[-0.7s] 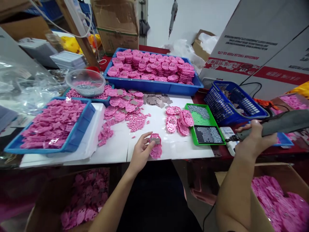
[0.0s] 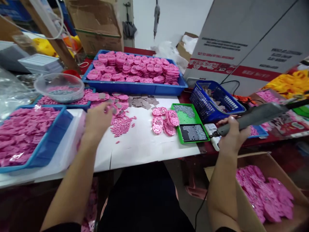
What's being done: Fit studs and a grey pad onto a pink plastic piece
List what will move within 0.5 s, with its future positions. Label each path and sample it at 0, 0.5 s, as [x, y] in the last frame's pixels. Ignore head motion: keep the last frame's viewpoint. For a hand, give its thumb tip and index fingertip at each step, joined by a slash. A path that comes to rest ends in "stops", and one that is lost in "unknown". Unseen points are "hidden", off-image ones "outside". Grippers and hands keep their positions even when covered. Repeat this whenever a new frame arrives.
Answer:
left hand: [112, 108]/[110, 104] [160, 140]/[164, 119]

